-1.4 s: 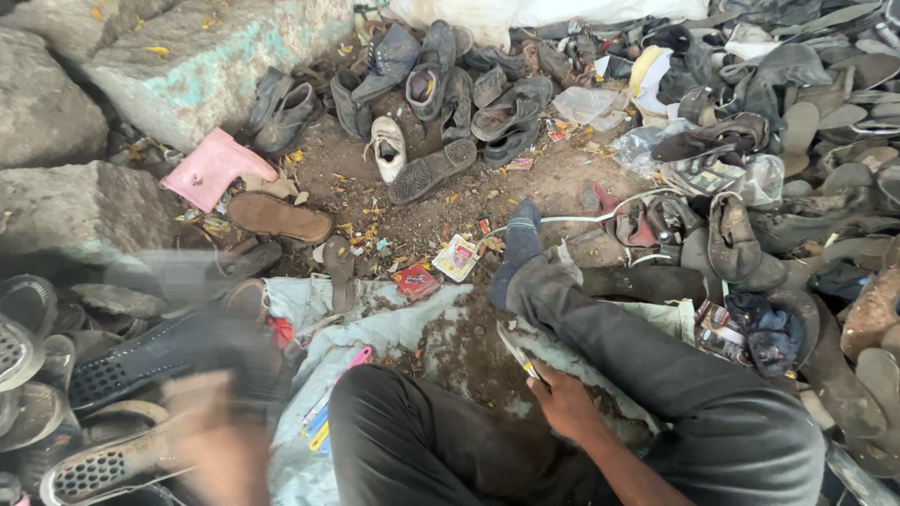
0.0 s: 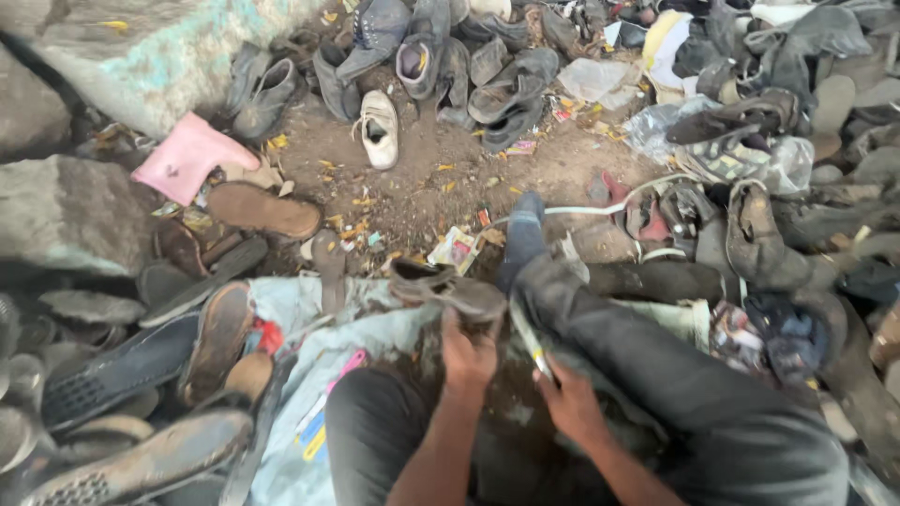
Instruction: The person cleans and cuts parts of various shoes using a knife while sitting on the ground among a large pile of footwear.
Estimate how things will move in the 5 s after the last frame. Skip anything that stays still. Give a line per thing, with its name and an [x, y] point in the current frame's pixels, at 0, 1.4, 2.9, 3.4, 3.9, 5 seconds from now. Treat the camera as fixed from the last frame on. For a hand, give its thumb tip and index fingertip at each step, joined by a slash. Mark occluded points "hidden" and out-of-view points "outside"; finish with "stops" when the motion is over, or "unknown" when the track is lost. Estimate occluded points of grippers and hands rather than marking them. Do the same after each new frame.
knife with yellow-banded handle: [536, 351] [545, 375] [504, 373] [493, 366] [478, 359] [516, 377]
worn dark shoe (upper): [447, 291] [469, 321] [478, 322] [474, 323] [473, 321] [495, 328]
left hand: [450, 310]/[466, 298] [490, 326]/[473, 317] [483, 327]/[468, 323] [480, 324]/[467, 319] [474, 322]/[462, 317] [511, 335]/[508, 330]
right hand: [537, 373]/[545, 353] [548, 399]/[553, 377] [506, 389]/[507, 375] [498, 385]/[490, 379] [479, 377]/[478, 385] [509, 378]/[512, 365]

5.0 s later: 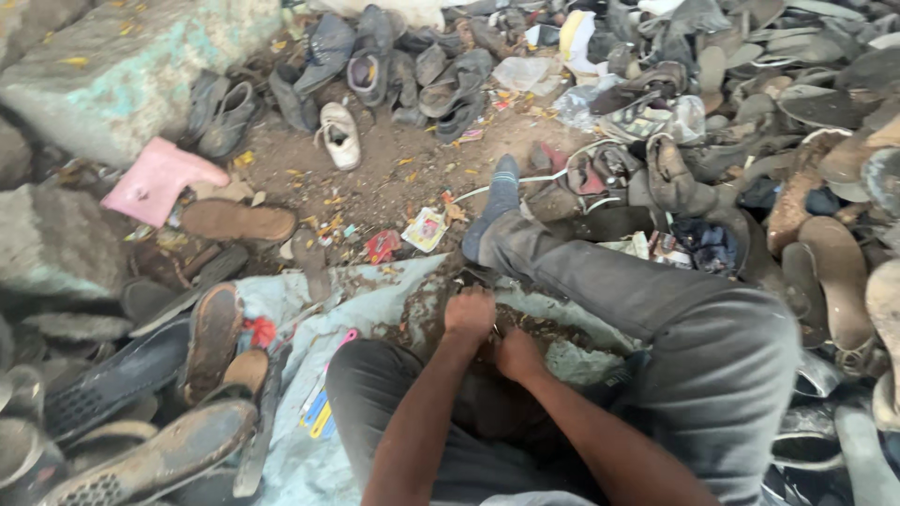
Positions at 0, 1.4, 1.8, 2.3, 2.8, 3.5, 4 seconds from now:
knife with yellow-banded handle: [496, 332] [493, 364] [483, 352] [482, 357] [504, 354] [505, 308] [503, 334]
worn dark shoe (upper): [471, 287] [469, 294] [469, 297] [477, 296] [483, 292] [430, 299] [429, 303]
left hand: [487, 297]/[483, 295] [469, 286]/[469, 299] [460, 286]/[465, 291] [471, 320]/[485, 302] [488, 324]/[486, 321] [483, 294]/[473, 287] [478, 294]/[468, 287]
right hand: [491, 333]/[491, 323] [494, 389]/[494, 371] [480, 359]/[479, 357] [481, 374]/[482, 362] [508, 371]/[508, 359] [514, 318]/[516, 315] [513, 350]/[514, 343]

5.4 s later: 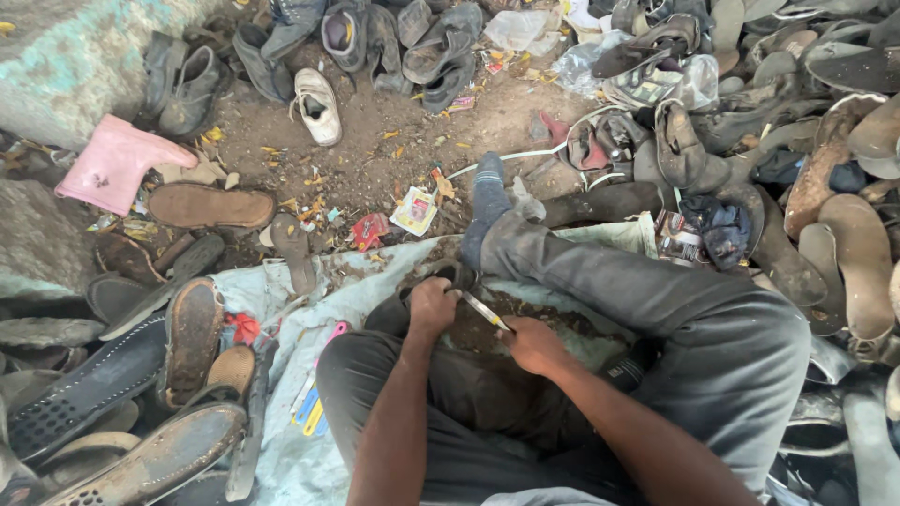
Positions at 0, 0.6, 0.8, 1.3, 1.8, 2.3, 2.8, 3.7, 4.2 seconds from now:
knife with yellow-banded handle: [487, 313] [473, 315] [471, 320] [464, 323] [465, 326] [476, 299] [475, 292] [471, 301] [464, 332]
worn dark shoe (upper): [419, 292] [416, 290] [412, 290] [411, 289] [420, 286] [432, 266] [436, 266] [437, 272] [430, 272]
left hand: [463, 290]/[451, 289] [456, 288]/[445, 286] [454, 285]/[443, 280] [450, 281]/[438, 285] [416, 282]/[417, 272] [452, 280]/[431, 277] [453, 272]/[439, 272] [454, 280]/[448, 280] [440, 278]/[433, 292]
right hand: [500, 332]/[503, 329] [477, 333]/[481, 329] [478, 339]/[481, 333] [472, 344]/[470, 334] [471, 342]/[470, 333] [484, 320]/[481, 313] [483, 309]/[483, 311] [471, 315]/[473, 312] [468, 347]/[466, 335]

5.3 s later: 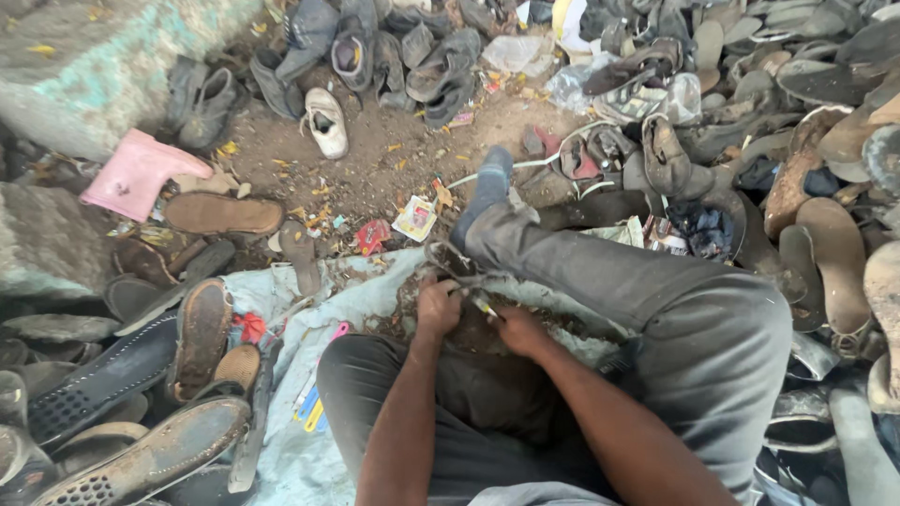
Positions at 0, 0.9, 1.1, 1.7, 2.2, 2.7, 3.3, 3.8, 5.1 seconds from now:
knife with yellow-banded handle: [484, 305] [491, 337] [489, 349] [480, 362] [485, 336] [468, 282] [482, 328] [496, 337] [520, 361]
worn dark shoe (upper): [447, 273] [465, 273] [466, 278] [468, 288] [438, 269] [429, 280] [412, 295] [408, 307] [362, 381]
left hand: [469, 286]/[460, 285] [477, 291]/[471, 293] [476, 288]/[475, 295] [453, 282]/[462, 282] [458, 281]/[452, 284] [445, 297]/[433, 302] [440, 312]/[434, 323] [436, 320]/[427, 319] [393, 382]/[385, 383]
right hand: [483, 316]/[485, 311] [497, 353]/[496, 346] [491, 360]/[492, 359] [474, 390]/[483, 372] [485, 358]/[491, 336] [470, 299]/[466, 275] [491, 345]/[479, 315] [503, 349]/[496, 344] [549, 391]/[535, 357]

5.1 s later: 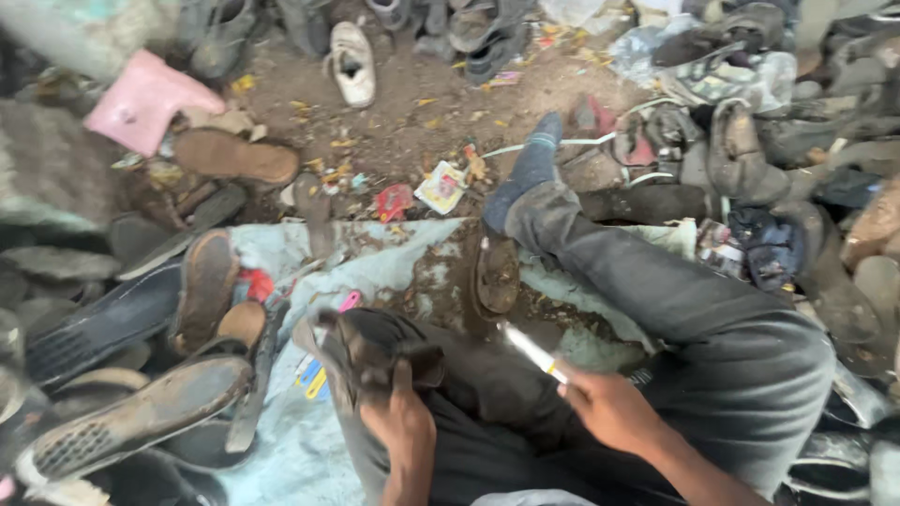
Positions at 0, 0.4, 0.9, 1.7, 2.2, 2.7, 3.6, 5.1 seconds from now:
knife with yellow-banded handle: [537, 356] [539, 317] [523, 300] [511, 309] [513, 298] [526, 294] [495, 278] [521, 226]
worn dark shoe (upper): [370, 358] [481, 241] [471, 230] hidden hidden hidden hidden hidden
dark brown cut-off sole: [495, 274] [495, 274] [495, 274] [495, 274] [476, 255] [305, 285] hidden hidden
white sneaker: [353, 65] [353, 65] [353, 65] [353, 65] [353, 65] [353, 65] [352, 57] [471, 242]
left hand: [403, 364]/[394, 363] [496, 279]/[474, 254] [470, 285]/[456, 257] outside [466, 271]/[462, 269] [302, 357]/[305, 352] [379, 109]/[349, 86] [459, 277]/[453, 264]
right hand: [564, 392]/[554, 353] [549, 340]/[552, 315] [535, 325]/[534, 298] [532, 336]/[529, 316] [528, 324]/[530, 301] [537, 320]/[541, 298] [509, 308]/[513, 282] [528, 266]/[536, 246]

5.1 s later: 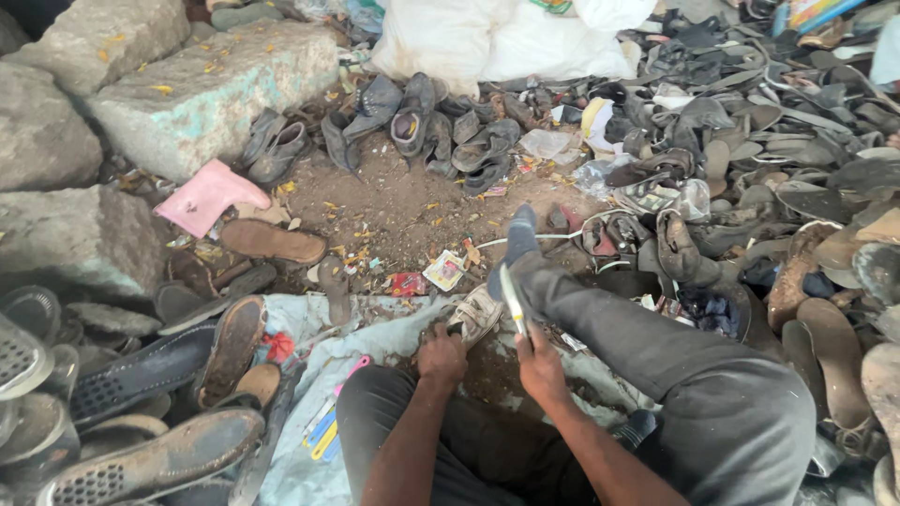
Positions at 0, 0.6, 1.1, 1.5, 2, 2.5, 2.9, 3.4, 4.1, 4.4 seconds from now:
knife with yellow-banded handle: [513, 305] [506, 334] [513, 353] [493, 334] [503, 352] [501, 352] [488, 350] [493, 359] [488, 362] [481, 358]
white sneaker: [471, 318] [481, 315] [484, 310] [485, 306] [483, 309] [481, 313] [483, 312] stops
left hand: [459, 354]/[453, 343] [467, 335]/[463, 333] [471, 342]/[465, 333] [471, 350]/[467, 339] [473, 356]/[470, 352] [472, 361]/[471, 355] [471, 369]/[471, 362] [462, 359]/[465, 353] [471, 349]/[466, 342] [472, 351]/[465, 349]
right hand: [520, 339]/[526, 323] [509, 353]/[515, 335] [523, 373]/[520, 347] [510, 350]/[512, 350] [523, 376]/[513, 346] [520, 368]/[509, 348] [506, 370]/[497, 354] [511, 388]/[501, 356] [510, 399]/[503, 362] [502, 392]/[497, 358]

